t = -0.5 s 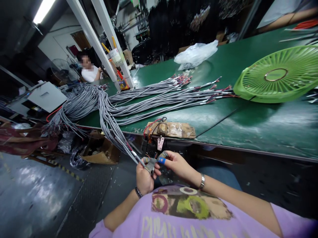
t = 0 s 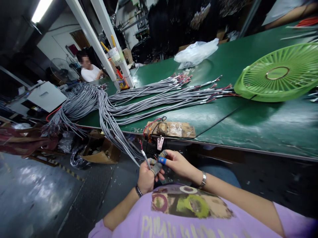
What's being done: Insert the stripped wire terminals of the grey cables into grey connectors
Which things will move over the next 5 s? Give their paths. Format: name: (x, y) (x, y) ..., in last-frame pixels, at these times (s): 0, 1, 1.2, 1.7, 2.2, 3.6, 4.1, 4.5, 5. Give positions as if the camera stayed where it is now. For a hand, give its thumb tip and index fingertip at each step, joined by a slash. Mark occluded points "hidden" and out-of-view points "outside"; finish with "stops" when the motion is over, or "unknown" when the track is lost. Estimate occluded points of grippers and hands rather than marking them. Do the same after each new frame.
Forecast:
left hand: (161, 162)/(158, 166) (163, 164)/(160, 170) (164, 164)/(161, 171) (159, 161)/(156, 165) (163, 160)/(159, 166) (160, 154)/(157, 157) (160, 157)/(158, 161) (160, 154)/(158, 159) (159, 158)/(156, 163)
right hand: (158, 160)/(162, 162) (160, 158)/(160, 162) (159, 159)/(161, 162) (165, 141)/(164, 149) (160, 153)/(162, 156) (162, 135)/(159, 143) (162, 140)/(160, 146) (161, 136)/(157, 140) (164, 137)/(160, 144)

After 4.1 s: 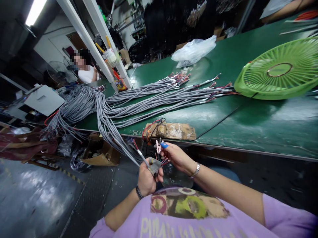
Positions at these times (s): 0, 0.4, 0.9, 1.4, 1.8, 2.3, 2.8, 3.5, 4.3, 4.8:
left hand: (159, 161)/(157, 166) (159, 159)/(157, 163) (158, 163)/(156, 168) (157, 159)/(155, 163) (159, 158)/(157, 162) (154, 160)/(153, 165) (155, 157)/(154, 161) (155, 162)/(154, 166) (155, 157)/(153, 160) (156, 157)/(155, 162)

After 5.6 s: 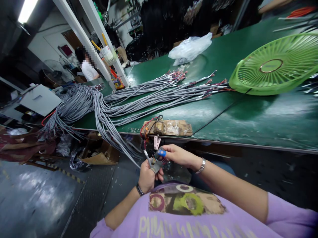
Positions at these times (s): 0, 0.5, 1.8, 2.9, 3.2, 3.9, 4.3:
left hand: (160, 160)/(159, 166) (160, 160)/(158, 165) (156, 153)/(155, 156) stops
right hand: (158, 154)/(161, 159) (155, 158)/(159, 160) (157, 137)/(154, 143) (158, 137)/(156, 141) (158, 137)/(155, 141) (159, 138)/(155, 143) (158, 135)/(155, 141)

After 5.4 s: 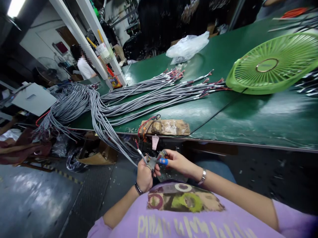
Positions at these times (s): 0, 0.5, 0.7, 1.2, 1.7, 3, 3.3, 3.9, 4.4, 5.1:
bunch of grey cables: (106, 130) (105, 130) (105, 131) (105, 132) (106, 137) (106, 133) stops
left hand: (155, 158)/(154, 162) (157, 162)/(156, 166) (155, 160)/(154, 163) (156, 161)/(156, 164) (149, 158)/(150, 161) (149, 158)/(149, 161) (153, 159)/(153, 163) (152, 161)/(152, 164) (152, 160)/(152, 164) (152, 155)/(152, 157)
right hand: (160, 159)/(161, 159) (156, 160)/(157, 160) (156, 154)/(158, 158) (153, 158)/(155, 160) (154, 157)/(157, 160) unknown

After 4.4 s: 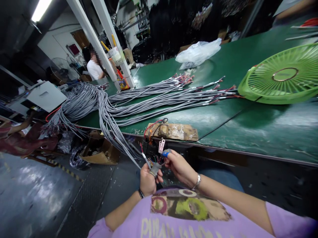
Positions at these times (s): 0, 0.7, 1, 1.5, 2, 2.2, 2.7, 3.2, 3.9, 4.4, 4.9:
left hand: (158, 163)/(157, 167) (158, 157)/(157, 160) (159, 158)/(158, 161) (156, 161)/(157, 166) (157, 156)/(157, 160) (158, 157)/(158, 160) (156, 159)/(156, 163) (158, 157)/(157, 159) (157, 162)/(157, 166) (156, 161)/(156, 165) (159, 157)/(159, 161)
right hand: (163, 154)/(167, 157) (163, 140)/(160, 147) (162, 141)/(160, 146) (163, 142)/(161, 148) (163, 140)/(159, 146) (162, 139)/(159, 144) (163, 143)/(161, 145) (162, 140)/(160, 144) (161, 160)/(161, 162) (165, 155)/(164, 161) (165, 140)/(163, 149)

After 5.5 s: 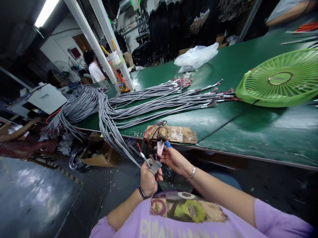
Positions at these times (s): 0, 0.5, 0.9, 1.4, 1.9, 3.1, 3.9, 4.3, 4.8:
bunch of grey cables: (112, 134) (112, 134) (112, 134) (112, 134) (113, 135) hidden (112, 141) (112, 142) (112, 139)
right hand: (164, 143)/(159, 149) (159, 162)/(162, 165) (164, 143)/(161, 150) (161, 141)/(157, 145) (162, 145)/(159, 149) (163, 143)/(158, 147) (171, 175)/(167, 169) (168, 175)/(165, 170) (166, 176)/(162, 169)

